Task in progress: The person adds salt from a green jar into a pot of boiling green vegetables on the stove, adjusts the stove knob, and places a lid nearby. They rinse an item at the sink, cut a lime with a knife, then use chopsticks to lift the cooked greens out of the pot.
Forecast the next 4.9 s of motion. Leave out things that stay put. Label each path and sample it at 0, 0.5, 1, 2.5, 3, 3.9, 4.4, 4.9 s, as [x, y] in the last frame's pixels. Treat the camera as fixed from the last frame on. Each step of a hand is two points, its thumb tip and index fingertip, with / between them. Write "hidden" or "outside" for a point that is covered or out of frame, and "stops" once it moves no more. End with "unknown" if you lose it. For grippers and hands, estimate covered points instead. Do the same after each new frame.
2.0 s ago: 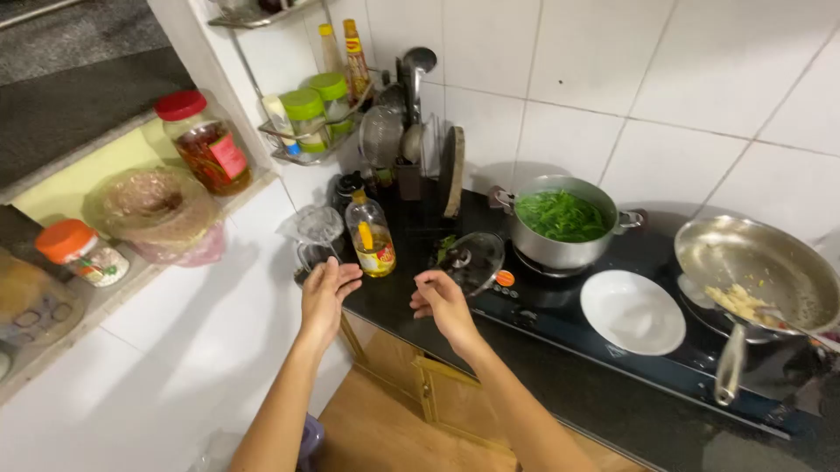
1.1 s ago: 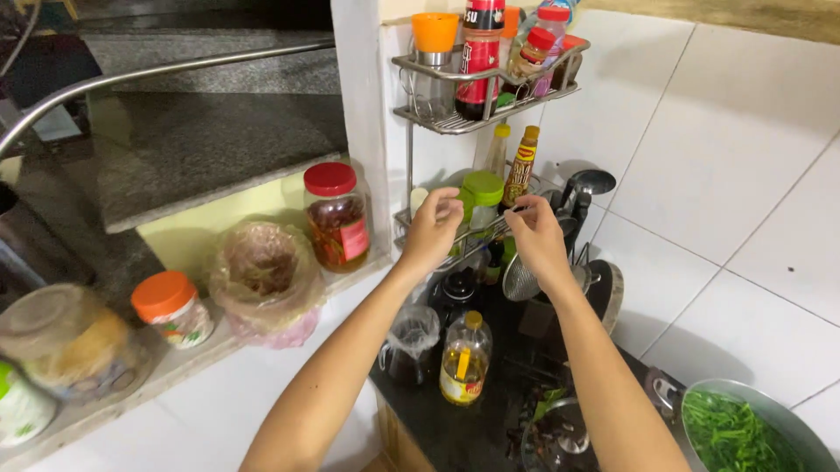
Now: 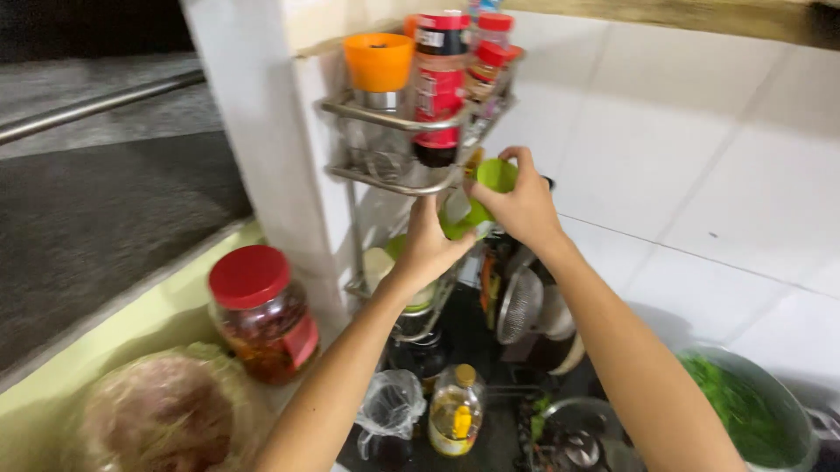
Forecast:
glass salt jar with green sleeve: [466, 210] [654, 319] outside outside outside outside [774, 460] [756, 411]
green jar lid: [495, 177] [690, 288] outside outside outside stops
small white plastic spoon: hidden hidden hidden outside outside outside outside [806, 423]
left hand: [473, 231]/[445, 174] [703, 350]/[668, 282] outside outside outside outside outside/[787, 426] [776, 463]/[762, 374]
right hand: [467, 187]/[504, 157] [651, 285]/[697, 257] outside outside outside outside outside outside/[832, 424]

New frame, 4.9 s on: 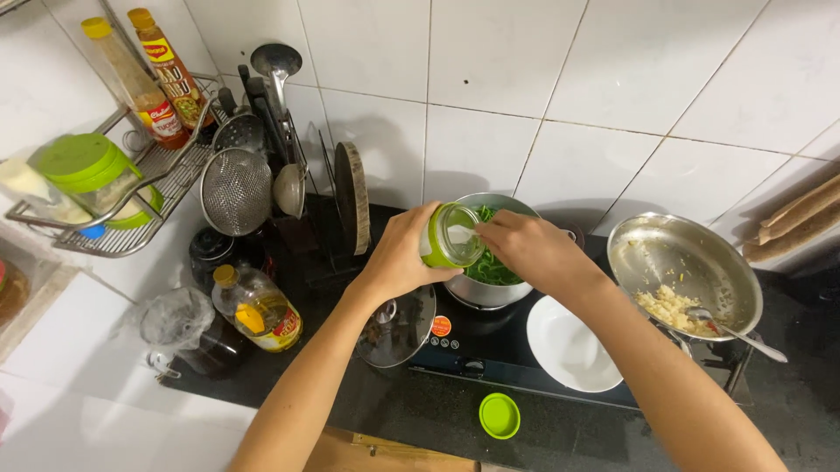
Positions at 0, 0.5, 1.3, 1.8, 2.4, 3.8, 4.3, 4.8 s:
glass salt jar with green sleeve: [449, 236] [443, 248] [445, 251] [444, 249] [451, 257] [439, 243] [407, 241] [416, 232]
small white plastic spoon: [462, 233] [452, 251] [463, 251] [463, 246] hidden [476, 235] [497, 217] [524, 221]
left hand: [455, 274]/[439, 201] [446, 285]/[440, 210] [455, 285]/[437, 220] [459, 285]/[443, 223] [460, 294]/[450, 223] [455, 274]/[426, 218] [426, 265]/[391, 219] [434, 257]/[405, 214]
right hand: [484, 244]/[482, 229] [483, 264]/[471, 250] [492, 247]/[489, 245] [491, 245]/[489, 242] [468, 264]/[464, 254] [508, 234]/[503, 235] [516, 216]/[517, 219] [546, 213]/[547, 217]

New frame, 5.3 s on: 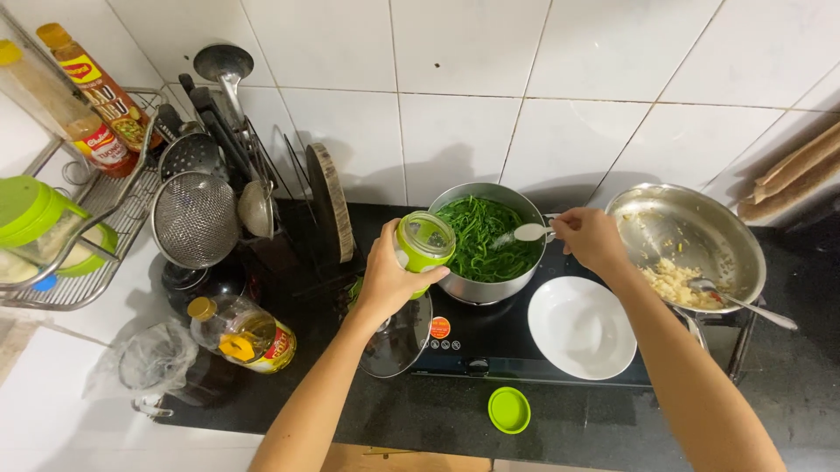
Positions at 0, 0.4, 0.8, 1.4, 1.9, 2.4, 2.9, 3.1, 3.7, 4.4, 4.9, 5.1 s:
glass salt jar with green sleeve: [423, 244] [427, 255] [449, 270] [450, 331] [462, 420] [452, 462] outside outside outside outside outside hidden
green jar lid: [509, 410] [509, 410] [509, 410] [509, 410] [507, 403] [492, 467] outside outside outside outside outside hidden
small white plastic spoon: [534, 232] [541, 208] [454, 259] [461, 325] [467, 414] [457, 445] hidden hidden hidden hidden hidden hidden
left hand: [445, 271]/[410, 222] [450, 283]/[406, 226] [468, 300]/[431, 234] [469, 358]/[440, 299] [475, 445]/[438, 387] outside/[435, 414] outside outside outside/[134, 447] [82, 160]/outside [3, 172]/outside outside
right hand: [555, 222]/[556, 224] [563, 209]/[564, 203] [475, 249]/[481, 240] [498, 308]/[497, 297] [487, 429]/[529, 390] outside/[484, 409] outside outside outside/[282, 386] outside/[84, 69] [9, 149]/[83, 134] [69, 139]/[118, 125]

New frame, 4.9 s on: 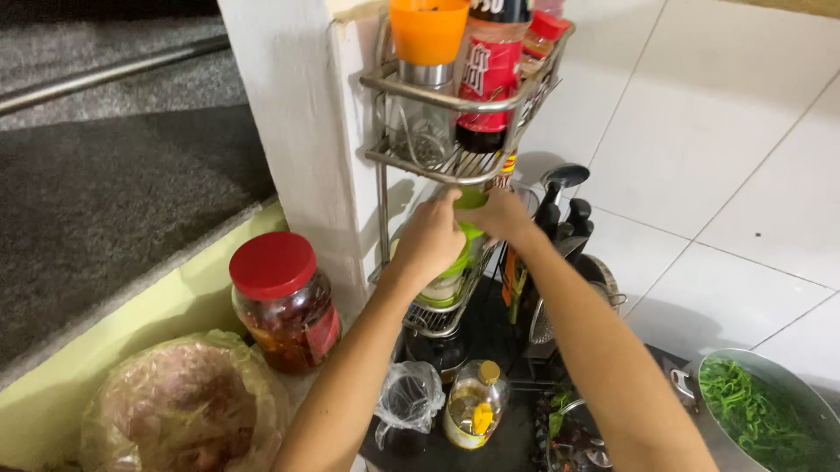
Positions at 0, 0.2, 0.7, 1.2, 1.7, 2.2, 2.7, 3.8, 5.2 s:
pair of dark chopsticks: outside outside outside outside outside outside outside outside [799, 431]
left hand: [450, 223]/[454, 193] [490, 212]/[492, 193] outside outside outside outside outside [832, 461]/[811, 444] [661, 400]/[670, 352]
right hand: [452, 207]/[475, 205] [482, 210]/[499, 206] outside outside outside outside outside outside [824, 438]/[822, 447]

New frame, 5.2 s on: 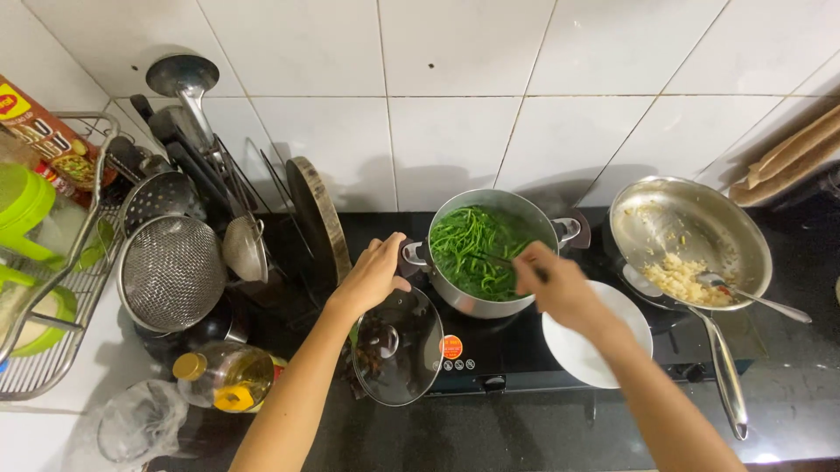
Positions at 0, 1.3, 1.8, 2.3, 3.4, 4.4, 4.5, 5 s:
pair of dark chopsticks: [509, 264] [475, 262] [485, 252] [503, 241] [532, 271] [460, 257] [452, 243] [531, 231]
left hand: [409, 289]/[402, 238] [397, 274]/[395, 238] [399, 275]/[393, 239] [399, 277]/[393, 238] [400, 277]/[393, 242] [400, 278]/[390, 236] [402, 279]/[390, 237] [394, 279]/[391, 240]
right hand: [519, 266]/[523, 272] [483, 264]/[484, 267] [494, 248]/[498, 252] [493, 224]/[494, 232] [540, 266]/[540, 275] [456, 247]/[462, 260] [453, 231]/[456, 242] [534, 219]/[539, 225]

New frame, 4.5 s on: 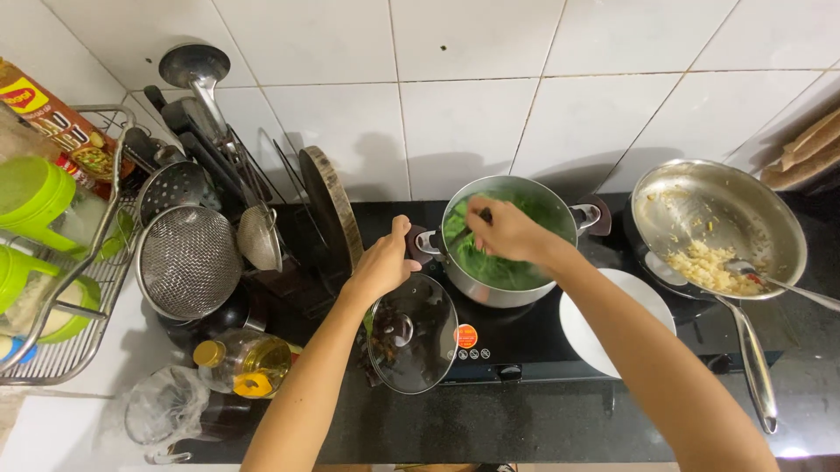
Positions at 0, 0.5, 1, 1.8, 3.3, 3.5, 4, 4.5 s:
pair of dark chopsticks: [467, 229] [548, 217] [480, 242] [571, 236] [549, 216] [514, 243] [530, 252] [565, 248]
right hand: [467, 217]/[471, 228] [552, 204]/[557, 210] [476, 237]/[483, 249] [581, 212]/[576, 231] [559, 192]/[556, 212] [520, 237]/[522, 250] [543, 248]/[547, 272] [572, 245]/[565, 257]

